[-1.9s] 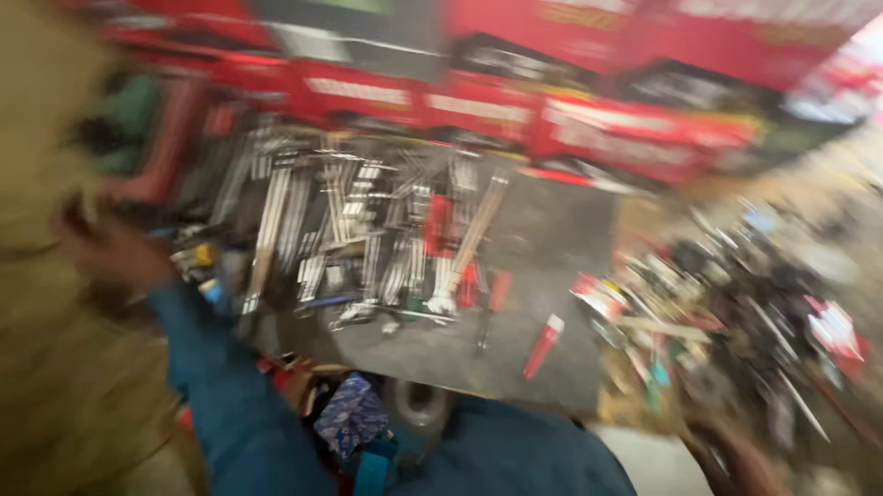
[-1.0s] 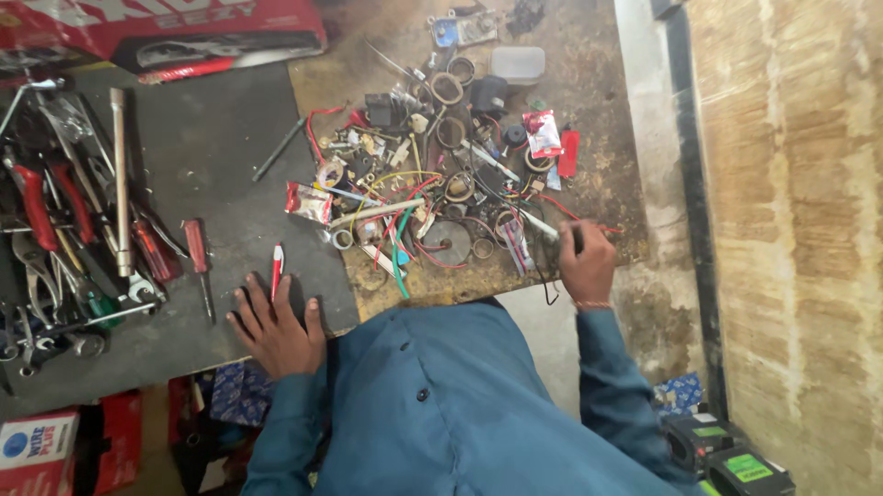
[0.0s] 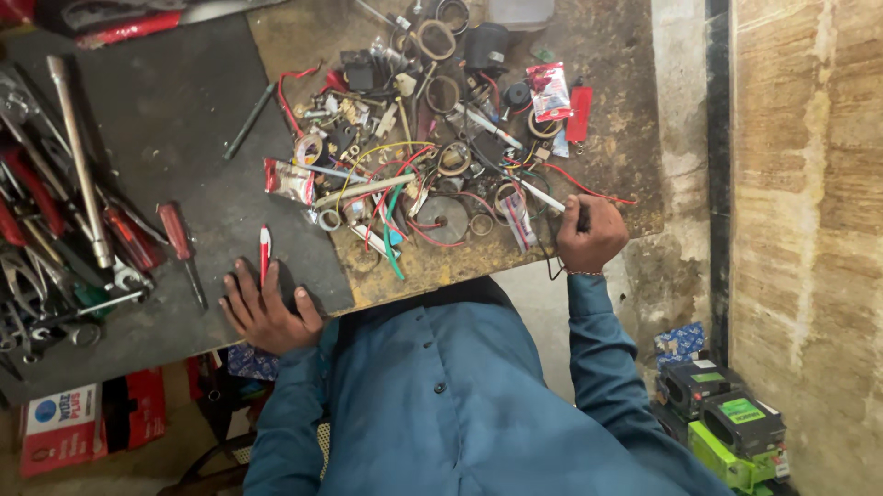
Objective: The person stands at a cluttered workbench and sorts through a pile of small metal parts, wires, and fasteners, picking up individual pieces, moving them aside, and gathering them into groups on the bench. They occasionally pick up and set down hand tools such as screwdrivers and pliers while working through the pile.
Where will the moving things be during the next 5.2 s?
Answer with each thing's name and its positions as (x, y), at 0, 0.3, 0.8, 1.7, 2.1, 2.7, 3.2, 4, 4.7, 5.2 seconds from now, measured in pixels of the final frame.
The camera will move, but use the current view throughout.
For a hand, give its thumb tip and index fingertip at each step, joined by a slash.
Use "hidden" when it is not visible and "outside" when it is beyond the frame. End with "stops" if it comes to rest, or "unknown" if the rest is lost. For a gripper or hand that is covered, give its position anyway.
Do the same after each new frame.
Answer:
blue and yellow packet: hidden hidden hidden (319, 165) (307, 169) (302, 178) (298, 185) stops
red and silver sachet: (549, 92) (549, 92) (549, 92) (549, 92) (549, 92) (549, 92) (549, 92) (557, 76) (563, 77) (567, 78)
black cylindrical part: (487, 47) (487, 47) (487, 47) (487, 47) (487, 47) (487, 47) (514, 33) (522, 25) (516, 35) (528, 37)
left hand: (298, 287)/(271, 263) (297, 287)/(272, 262) (301, 284)/(267, 261) (347, 236)/(344, 219) (357, 214)/(315, 185) (342, 162)/(328, 149) (404, 176)/(386, 139) (444, 188)/(430, 142) (349, 211)/(338, 191) (405, 217)/(405, 196)
right hand: (573, 197)/(576, 202) (589, 191)/(586, 195) (489, 239)/(488, 229) (415, 225)/(412, 205) (370, 198)/(338, 169) (416, 154)/(402, 148) (503, 99)/(481, 60) (569, 103)/(554, 73) (507, 98)/(509, 78) (522, 174)/(518, 161)

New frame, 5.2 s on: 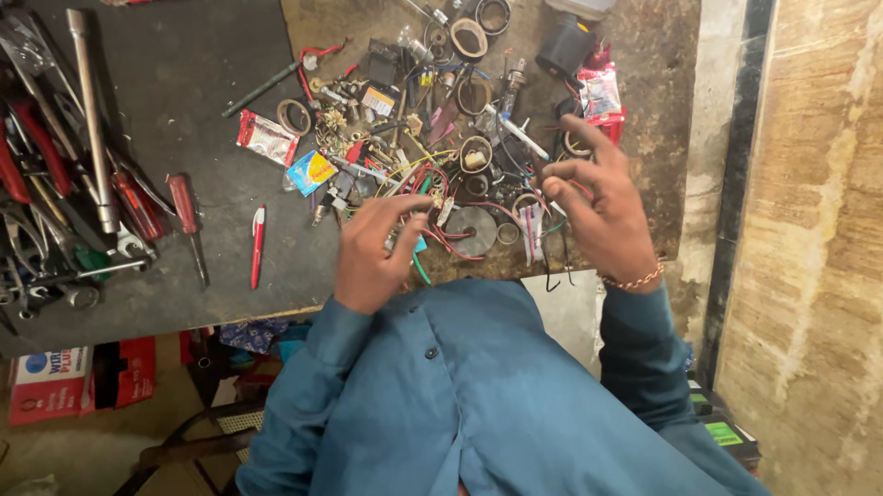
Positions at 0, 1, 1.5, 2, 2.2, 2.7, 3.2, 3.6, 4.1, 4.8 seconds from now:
white pen: (564, 210) (564, 210) (564, 210) (558, 195) (600, 182) (633, 154) (616, 154) stops
worn tape roll: (577, 141) (577, 141) (577, 141) (577, 141) (577, 141) (577, 141) (577, 141) (577, 141) (606, 103) (542, 21)
left hand: (420, 219)/(423, 199) outside (248, 267)/(209, 253) (384, 256)/(346, 217) (385, 245)/(345, 212) (382, 245)/(342, 214) (381, 243)/(343, 214) (380, 242)/(343, 214) (375, 242)/(341, 214) (370, 242)/(339, 216)
right hand: (546, 190)/(543, 175) (511, 243)/(507, 218) (647, 226)/(661, 206) (571, 211)/(585, 180) (645, 189)/(654, 175) (662, 180)/(678, 168) (583, 195)/(587, 169) (574, 188)/(580, 164) (611, 123)/(612, 117) (532, 37)/(530, 41)

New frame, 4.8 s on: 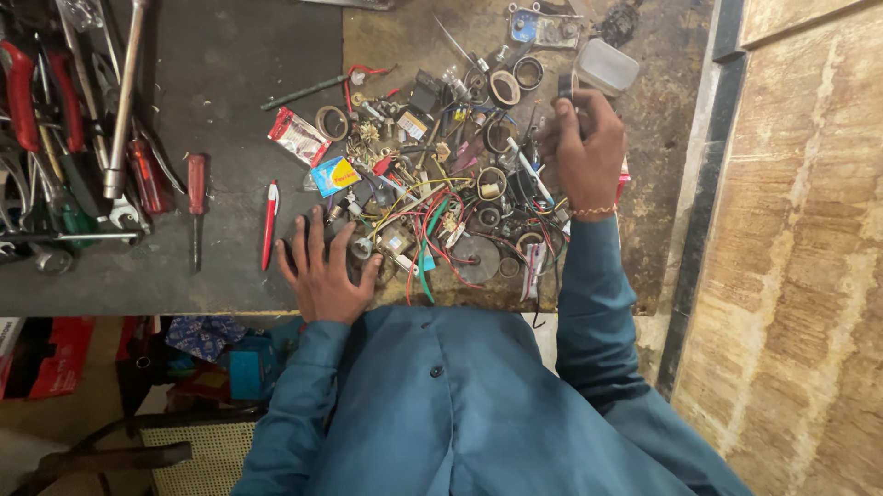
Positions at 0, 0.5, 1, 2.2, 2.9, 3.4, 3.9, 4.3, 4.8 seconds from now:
worn tape roll: (567, 90) (546, 115) (528, 138) (524, 125) (605, 29) outside stops
tape roll with pale core: (505, 87) (507, 113) (544, 136) (538, 123) (625, 22) outside outside stops
left hand: (375, 256)/(350, 225) (364, 249)/(343, 216) (330, 252)/(312, 224) (343, 248)/(325, 221) stops
right hand: (560, 101)/(557, 104) (497, 152)/(516, 122) (528, 160)/(536, 146) (516, 154)/(533, 133) (577, 66)/(603, 40) outside outside outside outside

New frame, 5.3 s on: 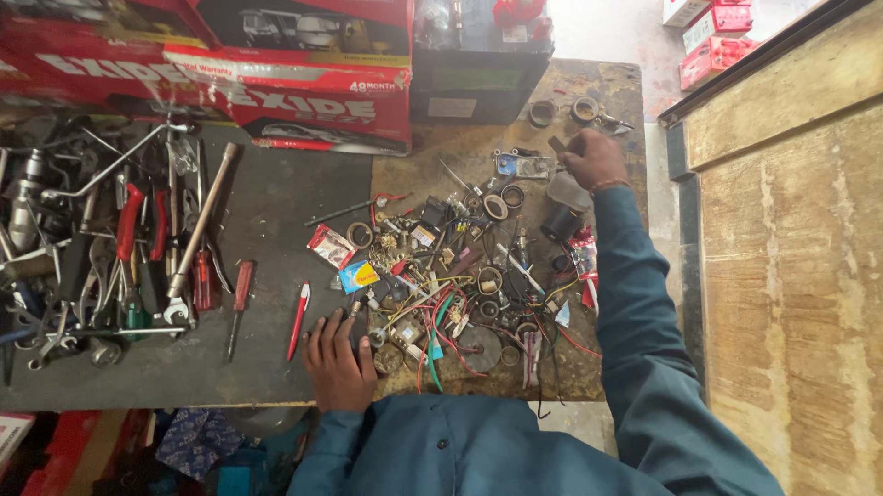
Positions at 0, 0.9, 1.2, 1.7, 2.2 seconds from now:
red and white pen: (298, 321) (298, 321) (341, 303) (336, 306) hidden
left hand: (363, 340)/(348, 318) (317, 335)/(284, 315) (343, 333)/(327, 304) (339, 332)/(323, 306) (356, 352)/(348, 324)
right hand: (558, 153)/(570, 145) (511, 200)/(507, 178) (493, 196)/(486, 186) (487, 202)/(491, 192) (448, 329)/(442, 326)

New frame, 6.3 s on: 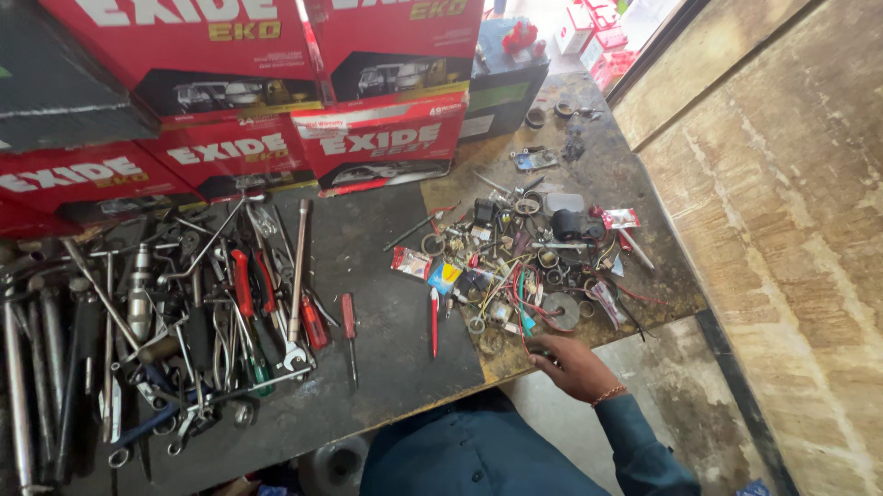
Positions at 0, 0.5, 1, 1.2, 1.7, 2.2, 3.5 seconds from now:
red and white pen: (435, 321) (435, 321) (435, 321) (435, 321) (425, 273) (417, 231) hidden
red and silver sachet: (411, 262) (411, 262) (411, 262) (413, 262) (446, 264) stops
grey metal disc: (559, 311) (559, 311) (557, 304) (554, 302) (562, 318) (568, 321) (504, 22)
right hand: (532, 360)/(530, 345) (554, 359)/(561, 316) (533, 338)/(548, 296) (531, 333)/(547, 297) (545, 325)/(553, 304) (551, 317)/(553, 312) (498, 45)/(491, 18)

